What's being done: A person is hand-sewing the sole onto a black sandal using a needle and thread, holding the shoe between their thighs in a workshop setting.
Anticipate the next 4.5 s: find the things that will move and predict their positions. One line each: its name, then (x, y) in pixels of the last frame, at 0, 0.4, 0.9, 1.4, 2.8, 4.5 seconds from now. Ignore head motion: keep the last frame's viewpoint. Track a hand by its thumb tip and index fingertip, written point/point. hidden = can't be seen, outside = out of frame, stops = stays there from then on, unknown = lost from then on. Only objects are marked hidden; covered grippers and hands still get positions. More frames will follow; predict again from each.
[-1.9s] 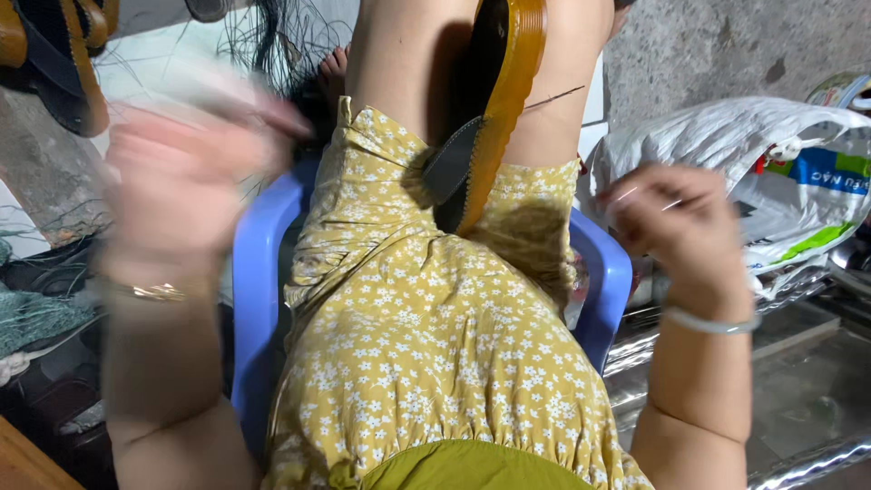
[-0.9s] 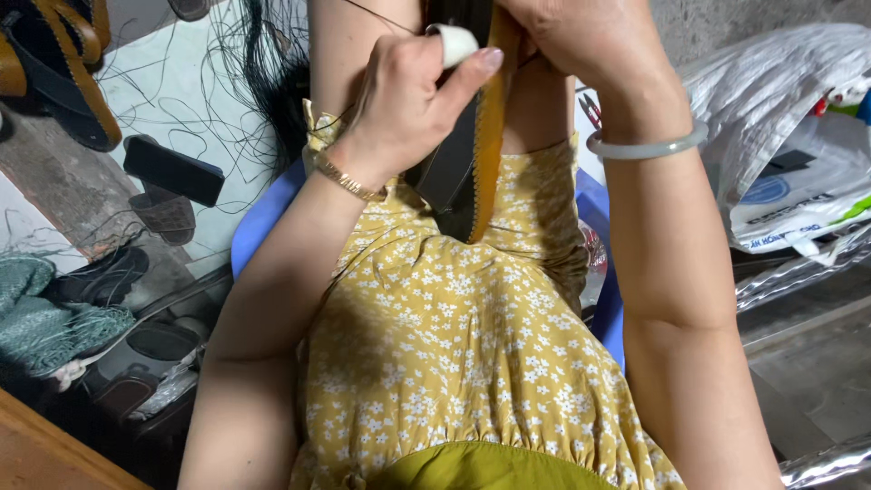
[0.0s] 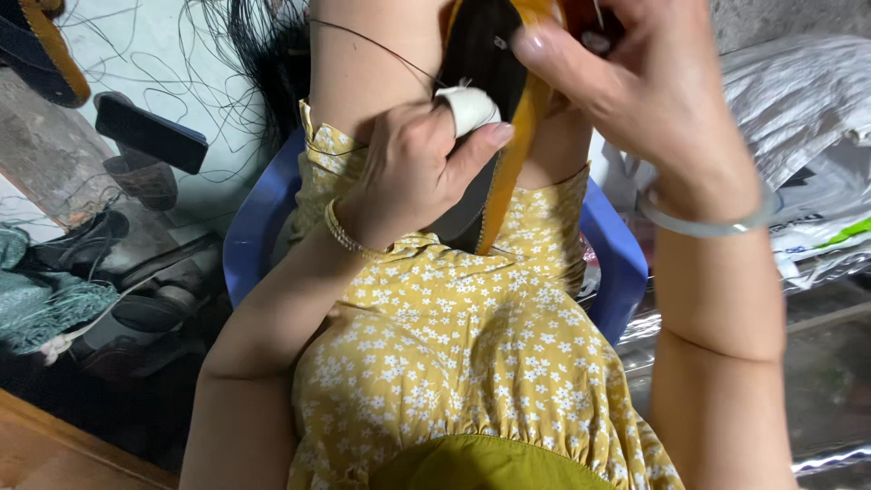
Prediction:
wooden-handled sewing awl: (592, 34) (600, 203) (606, 200) (618, 186) (606, 222) (652, 295)
dark sewing thread: (388, 52) (394, 85) (386, 85) (414, 116) (358, 199) (566, 183)
left hand: (507, 137)/(477, 137) (484, 195)/(482, 168) (485, 197)/(486, 170) (518, 245)/(478, 266) (132, 70)/(110, 69) (192, 128)/(195, 98)
right hand: (518, 30)/(576, 69) (600, 226)/(562, 174) (600, 213)/(565, 165) (612, 197)/(568, 159) (494, 329)/(545, 339) (635, 318)/(593, 292)

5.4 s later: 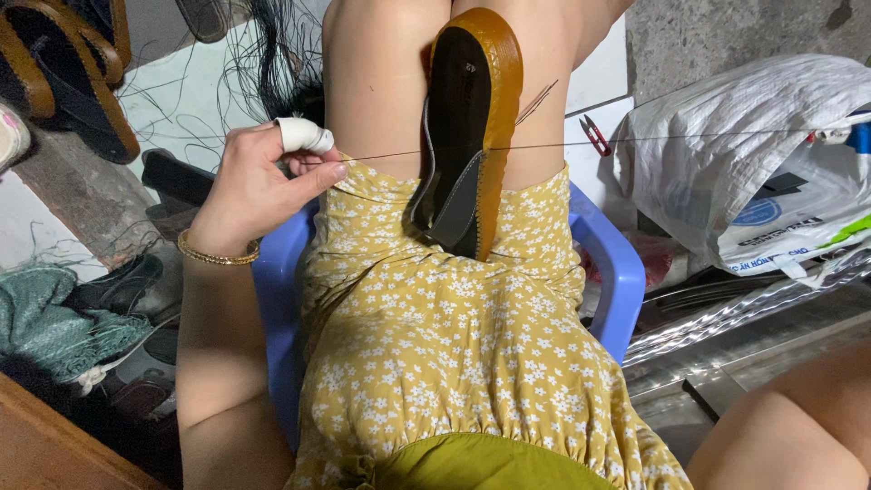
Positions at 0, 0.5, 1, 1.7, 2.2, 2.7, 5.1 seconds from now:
wooden-handled sewing awl: hidden hidden (615, 136) (611, 156) (609, 174) hidden (653, 98)
dark sewing thread: (497, 147) (385, 142) (303, 138) (384, 159) (403, 37) (434, 15) hidden
red thread snips: (595, 135) (595, 135) (595, 135) (615, 116) (566, 210) (182, 110) hidden
left hand: (342, 172)/(334, 164) (482, 147)/(450, 66) (73, 115)/(46, 131) (11, 177)/outside outside outside unknown

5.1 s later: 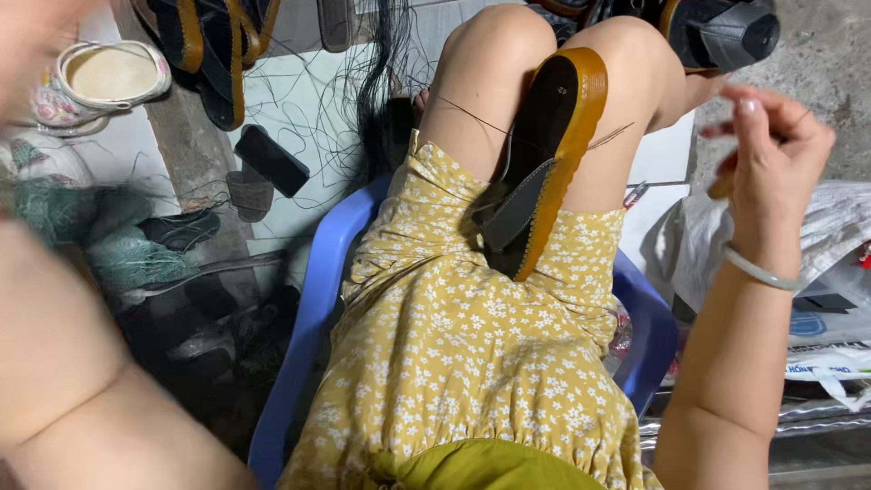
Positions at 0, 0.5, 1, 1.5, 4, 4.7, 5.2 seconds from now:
black sandal with tan sole: (544, 161) (544, 161) (544, 161) (544, 161) (544, 161) (536, 138) (534, 138)
wooden-handled sewing awl: (723, 180) (577, 169) (546, 216) (595, 196) (616, 210) (615, 207) (614, 195)
dark sewing thread: hidden (487, 121) (478, 167) (532, 134) (467, 176) (417, 140) (417, 140)
right hand: (732, 116)/(716, 109) (529, 152)/(531, 156) (497, 209)/(499, 213) (547, 165)/(549, 163) (629, 228)/(607, 178) (620, 224)/(586, 181) (603, 207)/(572, 175)

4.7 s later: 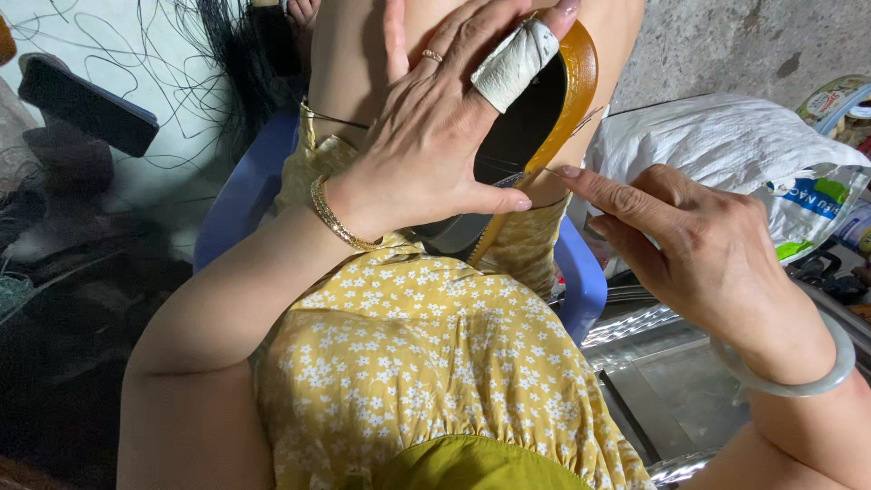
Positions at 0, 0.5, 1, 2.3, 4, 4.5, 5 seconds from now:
black sandal with tan sole: (528, 136) (524, 131) (534, 138) (524, 161) (515, 148) stops
wooden-handled sewing awl: (606, 207) (607, 195) (599, 201) (604, 239) (627, 226) (610, 209) (617, 200)
dark sewing thread: (347, 122) (347, 122) (546, 211) (551, 185) (502, 112) (441, 105) (411, 101)
left hand: (530, 215)/(556, 27) (549, 211)/(578, 28) (526, 192)/(549, 97) (505, 155)/(560, 127) unknown
right hand: (606, 222)/(576, 176) (591, 205)/(557, 167) (576, 199)/(567, 180) (630, 303)/(610, 240) (585, 214)/(591, 173) (565, 194)/(589, 227) (602, 207)/(581, 149)

